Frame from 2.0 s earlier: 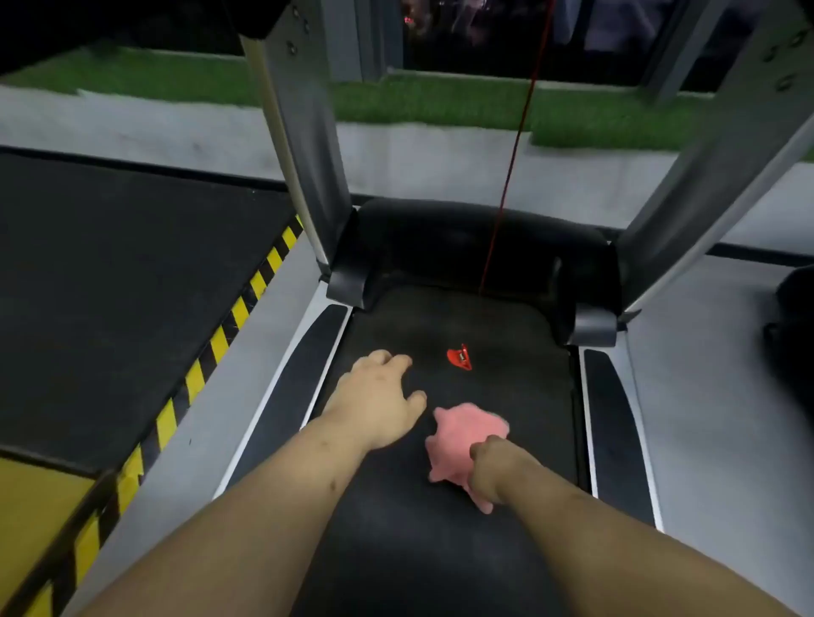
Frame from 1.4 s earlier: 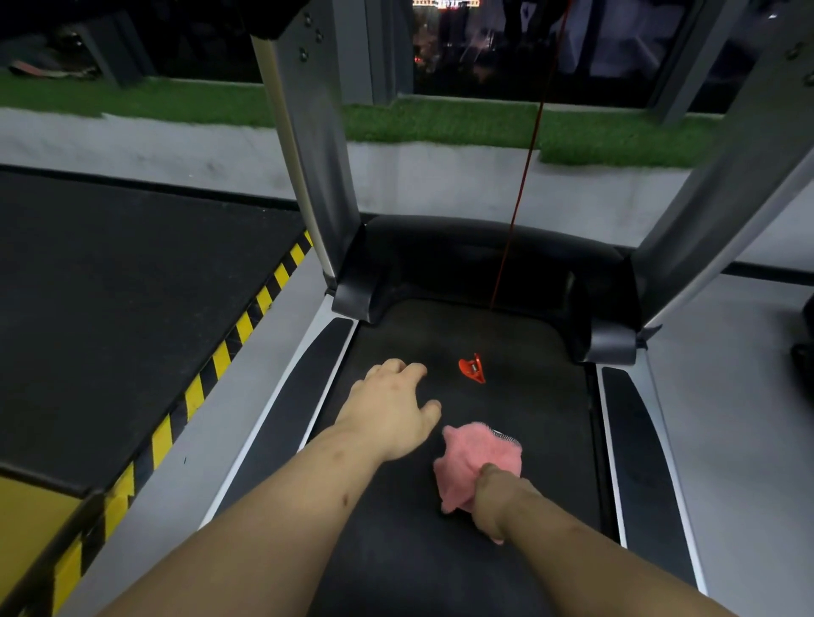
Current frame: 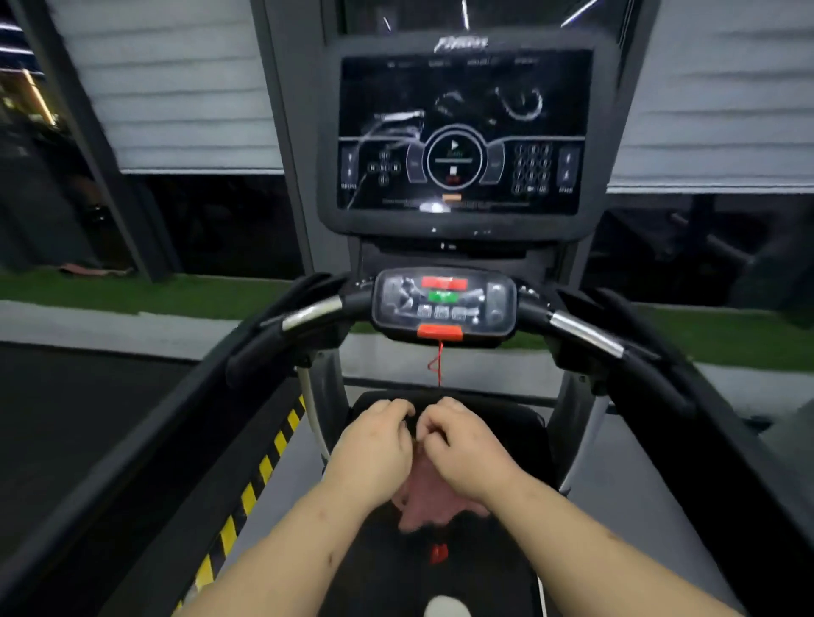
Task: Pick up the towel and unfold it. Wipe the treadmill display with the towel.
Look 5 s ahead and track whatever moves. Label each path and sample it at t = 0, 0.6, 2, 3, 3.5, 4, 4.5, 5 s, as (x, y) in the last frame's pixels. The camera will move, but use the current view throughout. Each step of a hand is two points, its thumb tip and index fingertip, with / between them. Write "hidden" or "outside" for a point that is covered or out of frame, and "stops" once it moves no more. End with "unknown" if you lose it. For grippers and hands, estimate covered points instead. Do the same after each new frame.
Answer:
pink towel: (434, 499) (501, 283) (476, 72) (537, 106) (528, 102) (562, 110) (465, 86) (581, 115)
left hand: (403, 422)/(413, 409) (458, 221)/(469, 206) outside/(438, 10) (399, 43)/(390, 12) (384, 47)/(377, 19) (380, 45)/(376, 20) (377, 38)/(376, 18) (376, 38)/(376, 22)
right hand: (430, 439)/(420, 446) (501, 175)/(478, 164) outside/(459, 21) (528, 88)/(525, 90) (502, 123)/(508, 99) (550, 143)/(550, 99) (460, 121)/(451, 72) (569, 151)/(567, 105)

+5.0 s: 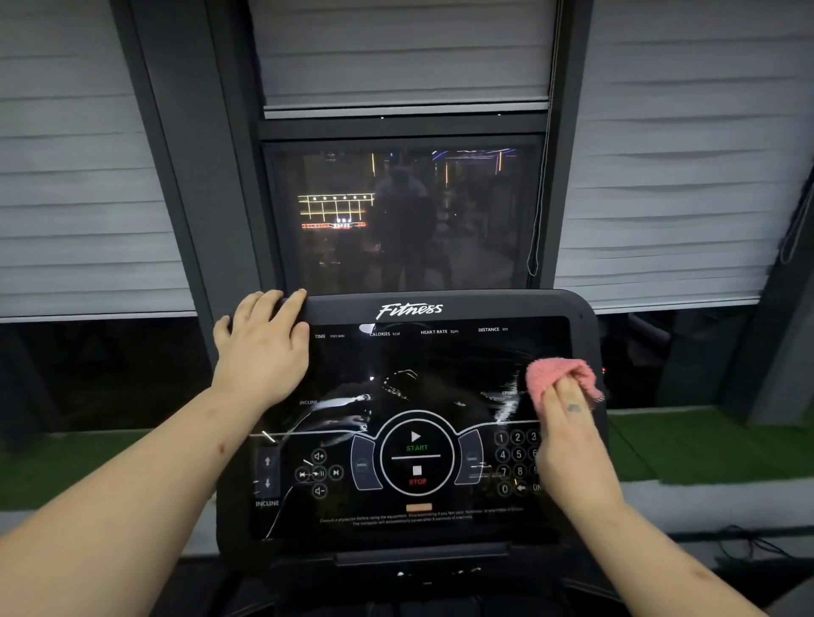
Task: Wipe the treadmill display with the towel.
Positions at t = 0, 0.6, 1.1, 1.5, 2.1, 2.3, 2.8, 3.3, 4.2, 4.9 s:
pink towel: (561, 383) (414, 403) (538, 367) (404, 348) (449, 371) (483, 374) (332, 402) (456, 377) (413, 391) (337, 319)
left hand: (296, 319)/(295, 289) (293, 315)/(295, 287) (300, 322)/(296, 289) (300, 322)/(297, 285) (292, 325)/(292, 287) (282, 329)/(280, 290) (274, 337)/(268, 296) (276, 336)/(270, 298) (275, 335)/(269, 299) (231, 346)/(227, 307)
right hand: (559, 441)/(546, 379) (424, 458)/(404, 390) (531, 431)/(522, 368) (397, 406)/(390, 342) (458, 432)/(437, 367) (479, 440)/(471, 372) (323, 455)/(314, 390) (451, 444)/(443, 377) (424, 454)/(402, 387) (344, 377)/(324, 323)

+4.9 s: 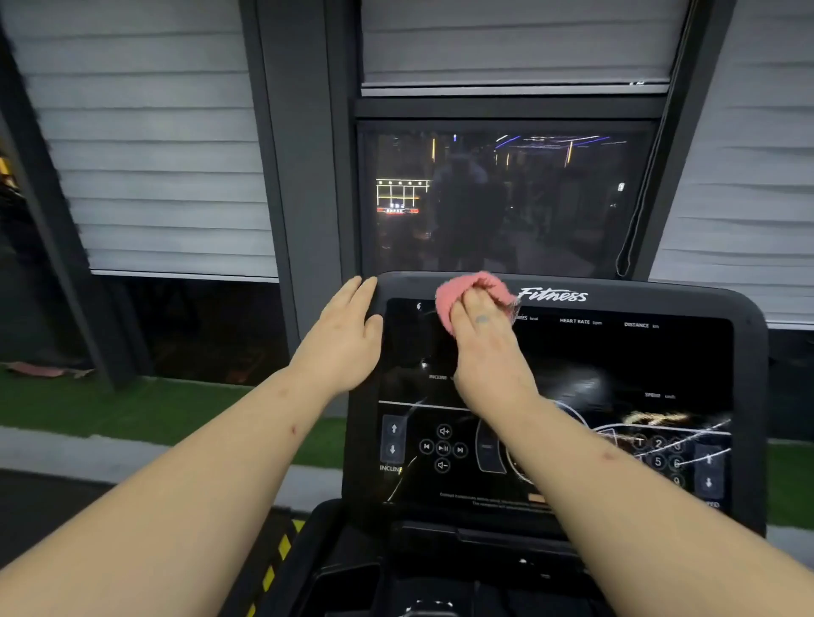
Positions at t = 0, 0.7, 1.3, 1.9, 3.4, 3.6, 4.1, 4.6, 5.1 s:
pink towel: (472, 296) (396, 471) (395, 432) (450, 312) (520, 498) (553, 356) (564, 460) (583, 412) (617, 451)
left hand: (375, 312)/(370, 274) (358, 356)/(349, 316) (368, 361)/(355, 317) (372, 364)/(355, 319) (395, 367)/(373, 328) (397, 368)/(374, 328) (403, 369)/(375, 329) stops
right hand: (474, 356)/(458, 299) (421, 521)/(387, 482) (414, 482)/(378, 435) (485, 353)/(438, 321) (564, 525)/(512, 507) (600, 398)/(545, 362) (612, 494)/(552, 462) (637, 451)/(578, 420) (670, 492)/(607, 455)

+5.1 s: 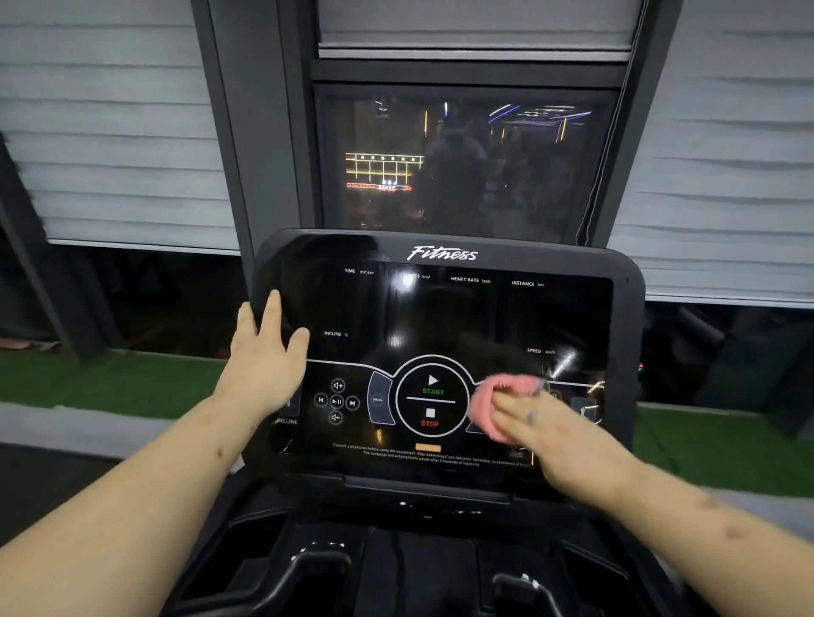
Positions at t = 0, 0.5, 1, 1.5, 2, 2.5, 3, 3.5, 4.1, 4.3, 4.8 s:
pink towel: (504, 405) (548, 328) (542, 424) (595, 320) (588, 444) (602, 318) (581, 493) (489, 482) (525, 488) (434, 481) (394, 488)
left hand: (301, 326)/(272, 290) (392, 316)/(372, 267) (487, 333)/(475, 281) (484, 357)/(478, 305) (483, 358)/(480, 304) (481, 357)/(479, 306) (470, 379)/(470, 330) (397, 380)/(401, 332) (380, 377)/(390, 331) (354, 374)/(363, 329) (309, 368)/(318, 324)
right hand: (548, 442)/(493, 408) (592, 371)/(532, 332) (581, 472)/(531, 432) (616, 367)/(576, 317) (626, 490)/(574, 446) (623, 372)/(588, 318) (605, 546)/(567, 481) (479, 530)/(451, 495) (508, 533)/(492, 491) (423, 524)/(407, 487) (379, 538)/(383, 498)

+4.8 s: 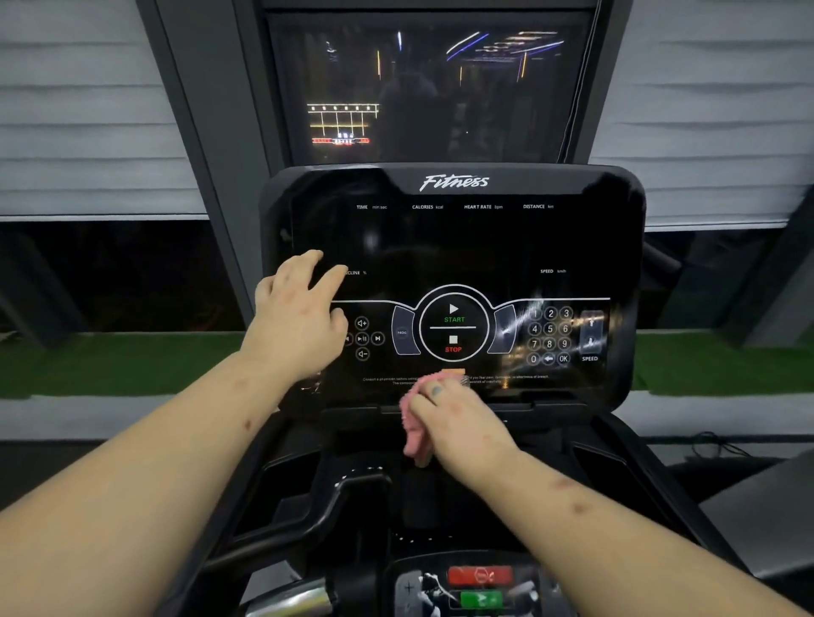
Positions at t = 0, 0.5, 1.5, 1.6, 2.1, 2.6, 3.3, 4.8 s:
pink towel: (426, 411) (503, 414) (470, 417) (464, 417) (344, 415) (346, 414) (520, 415) (599, 311)
left hand: (336, 306)/(338, 262) (337, 335)/(336, 291) (325, 338)/(332, 292) (323, 339)/(333, 292) (321, 338)/(333, 293) (318, 340)/(331, 293) (321, 338)/(328, 294) (417, 312)/(416, 257)
right hand: (419, 454)/(417, 421) (497, 450)/(498, 429) (471, 428)/(469, 418) (463, 431)/(461, 418) (340, 428)/(342, 411) (353, 455)/(337, 412) (519, 468)/(509, 417) (614, 301)/(612, 284)

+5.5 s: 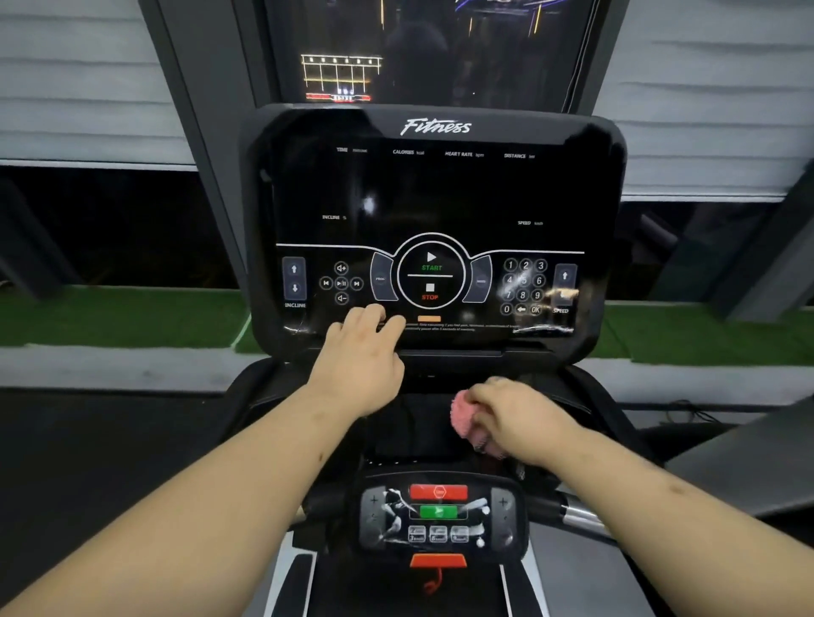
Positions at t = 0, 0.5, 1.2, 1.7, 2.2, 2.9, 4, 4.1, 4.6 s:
pink towel: (472, 420) (402, 412) (403, 430) (412, 427) (449, 426) (441, 420) (475, 413) (487, 414) (506, 419)
left hand: (393, 353)/(396, 319) (375, 378)/(379, 339) (366, 373)/(375, 336) (370, 373)/(377, 335) (365, 379)/(377, 335) (362, 383)/(376, 336) (373, 379)/(377, 334) stops
right hand: (480, 413)/(467, 408) (410, 434)/(386, 422) (413, 439)/(392, 439) (428, 445)/(392, 435) (464, 444)/(425, 428) (449, 435)/(416, 412) (493, 427)/(469, 388) (502, 433)/(481, 389) (512, 423)/(499, 399)

